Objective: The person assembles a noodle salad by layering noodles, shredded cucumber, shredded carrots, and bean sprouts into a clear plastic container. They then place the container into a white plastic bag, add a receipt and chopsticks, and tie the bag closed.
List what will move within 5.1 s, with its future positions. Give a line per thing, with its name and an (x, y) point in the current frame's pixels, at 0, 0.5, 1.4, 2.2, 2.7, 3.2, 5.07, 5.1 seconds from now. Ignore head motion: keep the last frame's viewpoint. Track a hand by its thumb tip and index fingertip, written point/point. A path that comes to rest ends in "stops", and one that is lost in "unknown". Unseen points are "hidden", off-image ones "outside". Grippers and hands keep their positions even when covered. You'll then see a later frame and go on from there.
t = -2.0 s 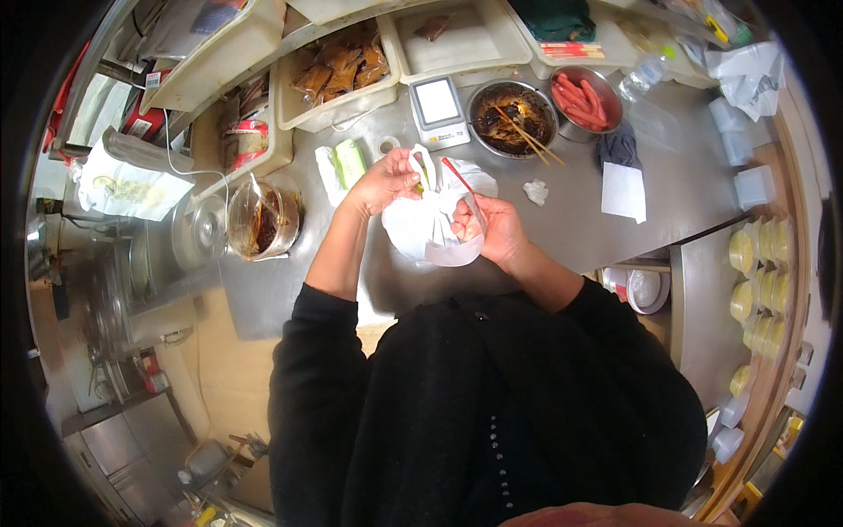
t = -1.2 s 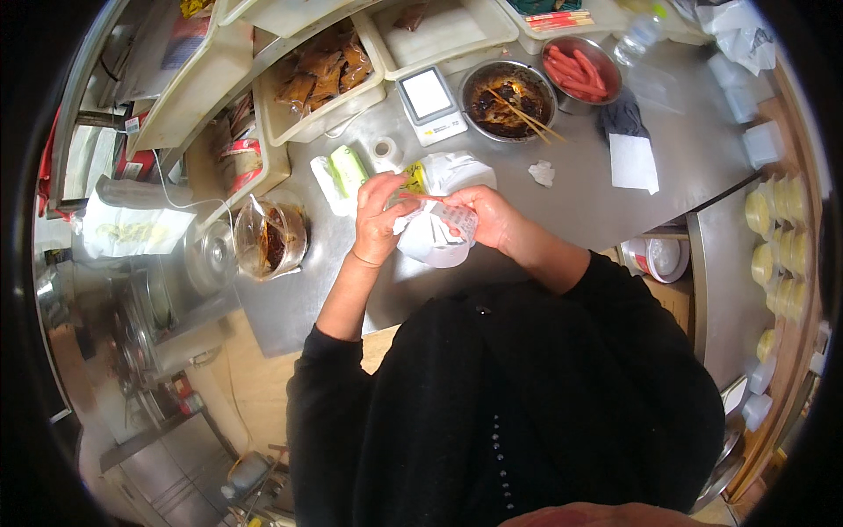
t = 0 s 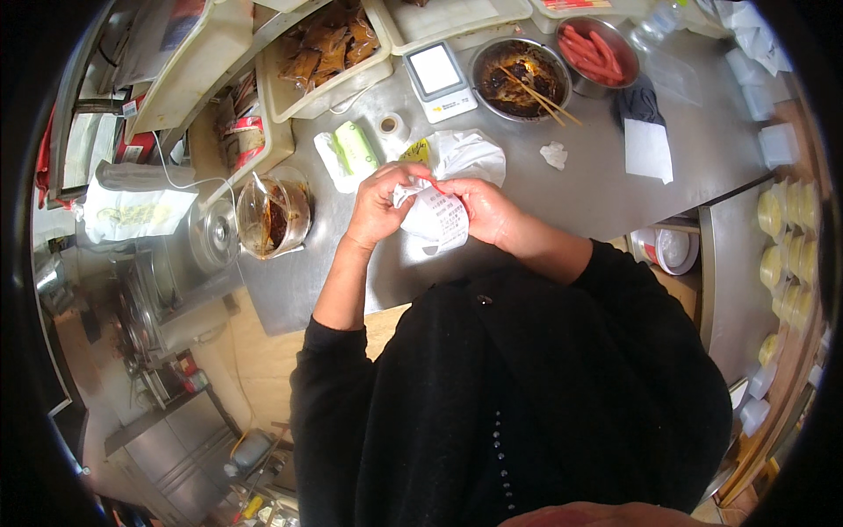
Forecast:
white plastic takeout bag: (445, 182) (451, 181) (449, 196) (636, 215) (752, 173) (760, 186) stops
paper receipt with red strip: (444, 216) (415, 219) (426, 207) hidden hidden hidden hidden hidden
left hand: (413, 192)/(411, 188) (407, 183)/(405, 176) (402, 184)/(408, 178) (649, 179)/(649, 173) (707, 125)/(708, 118) (707, 65)/(701, 56) unknown
right hand: (440, 184)/(426, 185) (418, 186)/(414, 202) (450, 204)/(439, 192) (614, 174)/(619, 165) (753, 176)/(753, 171) unknown

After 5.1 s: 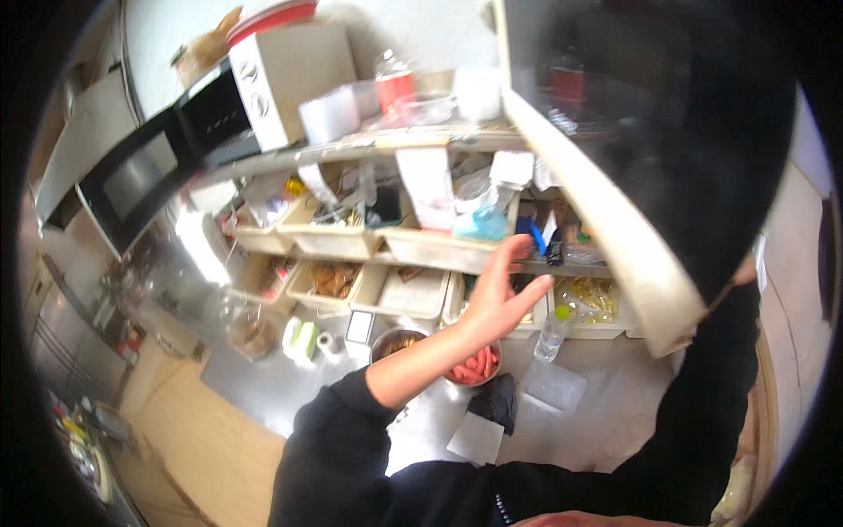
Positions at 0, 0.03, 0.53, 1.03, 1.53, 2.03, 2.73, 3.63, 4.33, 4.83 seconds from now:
clear round container of noodles: hidden hidden (465, 394) (329, 407) (331, 408) (338, 421) (337, 412) (356, 410) (346, 407) (336, 407)
clear round plastic lid: hidden hidden (475, 390) (337, 407) (339, 410) (346, 425) (330, 423) (291, 377) (295, 383) (295, 383)
cream-framed black microwave door: (632, 165) (630, 159) (559, 85) (559, 85) (559, 85) hidden hidden hidden hidden hidden
left hand: (542, 282)/(523, 239) (546, 284)/(531, 243) (428, 367)/(449, 349) (310, 404)/(311, 390) (306, 405)/(306, 398) (320, 405)/(320, 398) (309, 407)/(310, 402) (292, 402)/(291, 396) (313, 412)/(313, 412) (301, 406)/(313, 405)
right hand: (682, 111)/(675, 102) (693, 130)/(686, 120) (504, 430)/(501, 420) (353, 426)/(344, 413) (357, 388)/(357, 382) (360, 391)/(344, 400) (365, 400)/(364, 400) (378, 393)/(379, 396) (388, 421)/(393, 421) (404, 432)/(407, 434)

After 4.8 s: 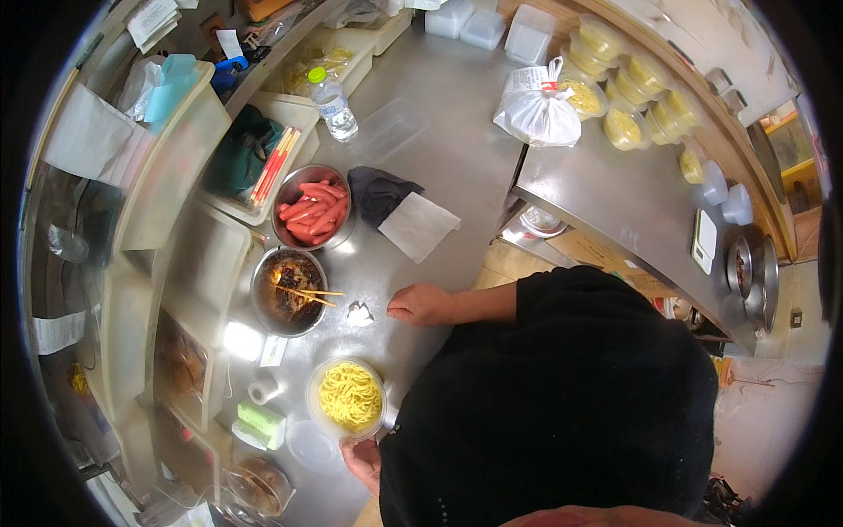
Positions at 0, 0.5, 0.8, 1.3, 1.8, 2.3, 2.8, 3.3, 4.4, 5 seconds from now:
clear round container of noodles: (349, 397) (342, 413) (345, 425) (370, 464) (392, 474) (409, 483) outside outside outside outside
left hand: (349, 439)/(346, 424) (358, 455)/(348, 444) (370, 462)/(359, 451) (404, 490)/(386, 479) (429, 496)/(411, 486) (447, 482)/(436, 478) (515, 518)/(507, 519) outside outside outside
right hand: (391, 314)/(393, 312) (391, 319)/(400, 317) (374, 327)/(377, 323) (355, 367)/(357, 363) (359, 381)/(362, 377) (355, 379)/(361, 373) (378, 460)/(377, 450) (428, 523)/(425, 520) outside outside

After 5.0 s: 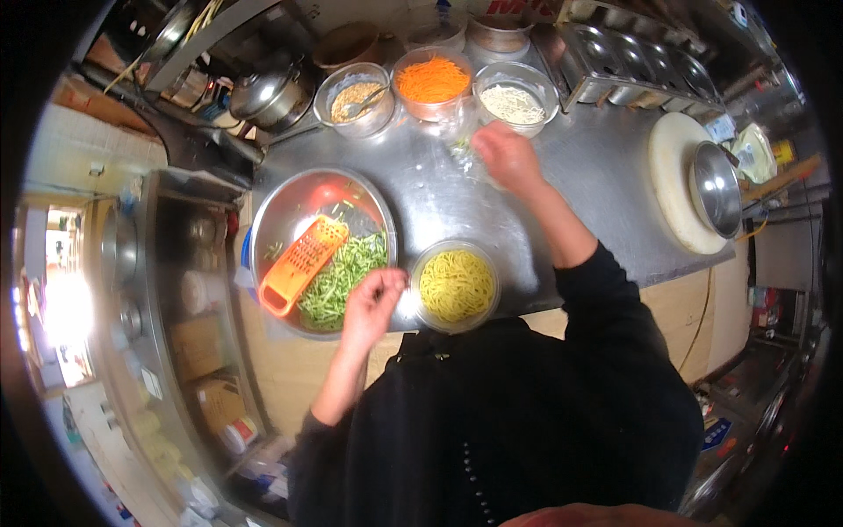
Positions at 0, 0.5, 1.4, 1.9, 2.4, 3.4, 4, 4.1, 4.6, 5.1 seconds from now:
left hand: (399, 283)/(404, 278) (417, 172)/(382, 152) (436, 190)/(434, 185) (440, 217)/(437, 215) (435, 229)/(432, 228) (418, 236)/(411, 237) (434, 249)/(427, 251) (438, 250)/(435, 251) (365, 330)/(335, 318) (366, 325)/(332, 309)
right hand: (475, 148)/(478, 147) (467, 155)/(466, 152) (420, 150)/(405, 138) (479, 126)/(429, 98) (431, 132)/(416, 113) (401, 171)/(397, 161) (429, 126)/(377, 136) (416, 133)/(367, 134) (383, 289)/(345, 257) (370, 261)/(352, 253)

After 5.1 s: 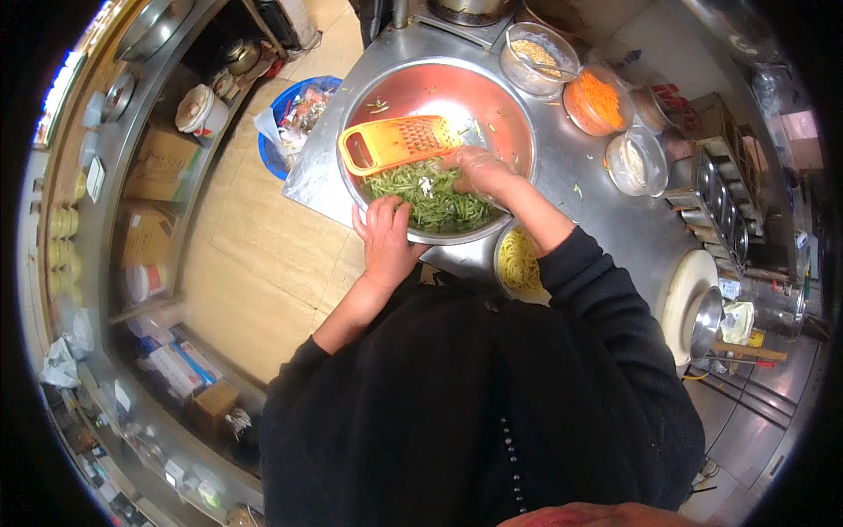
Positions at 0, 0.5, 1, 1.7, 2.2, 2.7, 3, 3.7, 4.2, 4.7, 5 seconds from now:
clear round container of noodles: (523, 261) (523, 261) (528, 263) (541, 234) (538, 230) (543, 228) (546, 224) (566, 208) (571, 203) stops
handful of shredded cucumber: hidden (465, 172) (529, 241) (570, 188) stops
handful of shredded carrot: hidden hidden hidden hidden hidden hidden (587, 95) (614, 155) (555, 217) (557, 217) (546, 212)
left hand: (425, 243)/(409, 205) (451, 275)/(440, 259) (495, 261)/(487, 266) (506, 239)/(507, 242) (503, 237)/(505, 240) (507, 245)/(511, 244) (510, 243)/(513, 243) (536, 222)/(536, 229) (530, 215)/(536, 225) (552, 242)/(553, 244) (550, 241)/(544, 224)
right hand: (459, 187)/(445, 167) (472, 182)/(465, 158) (546, 256)/(534, 235) (604, 215)/(599, 196) (614, 177)/(617, 167) (586, 85)/(590, 78) (590, 98)/(592, 98) (639, 130)/(634, 115) (563, 226)/(568, 198) (564, 254)/(559, 233) (584, 223)/(581, 209)

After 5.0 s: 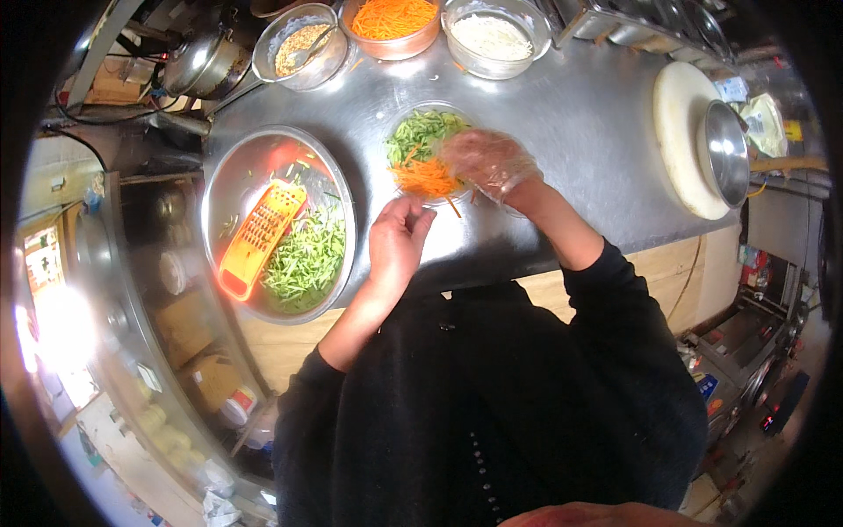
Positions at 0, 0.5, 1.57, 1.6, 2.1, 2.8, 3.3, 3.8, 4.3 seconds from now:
handful of shredded carrot: (427, 178) (427, 178) (439, 178) (441, 178) (447, 162) stops
handful of bean sprouts: hidden hidden hidden hidden hidden (491, 17) (498, 41) (467, 153) (467, 153)
left hand: (436, 217)/(420, 201) (469, 224)/(478, 205) (421, 198)/(420, 181) (420, 197)/(421, 181) (420, 199)/(429, 188) (423, 229)/(429, 222) (418, 221)/(421, 216) (440, 207)/(450, 186) (449, 214)/(459, 204)
right hand: (457, 170)/(444, 156) (518, 155)/(515, 149) (463, 195)/(442, 178) (463, 190)/(443, 175) (478, 41)/(482, 25) (492, 23)/(496, 18) (505, 54)/(497, 43) (496, 136)/(479, 124) (490, 143)/(471, 143)

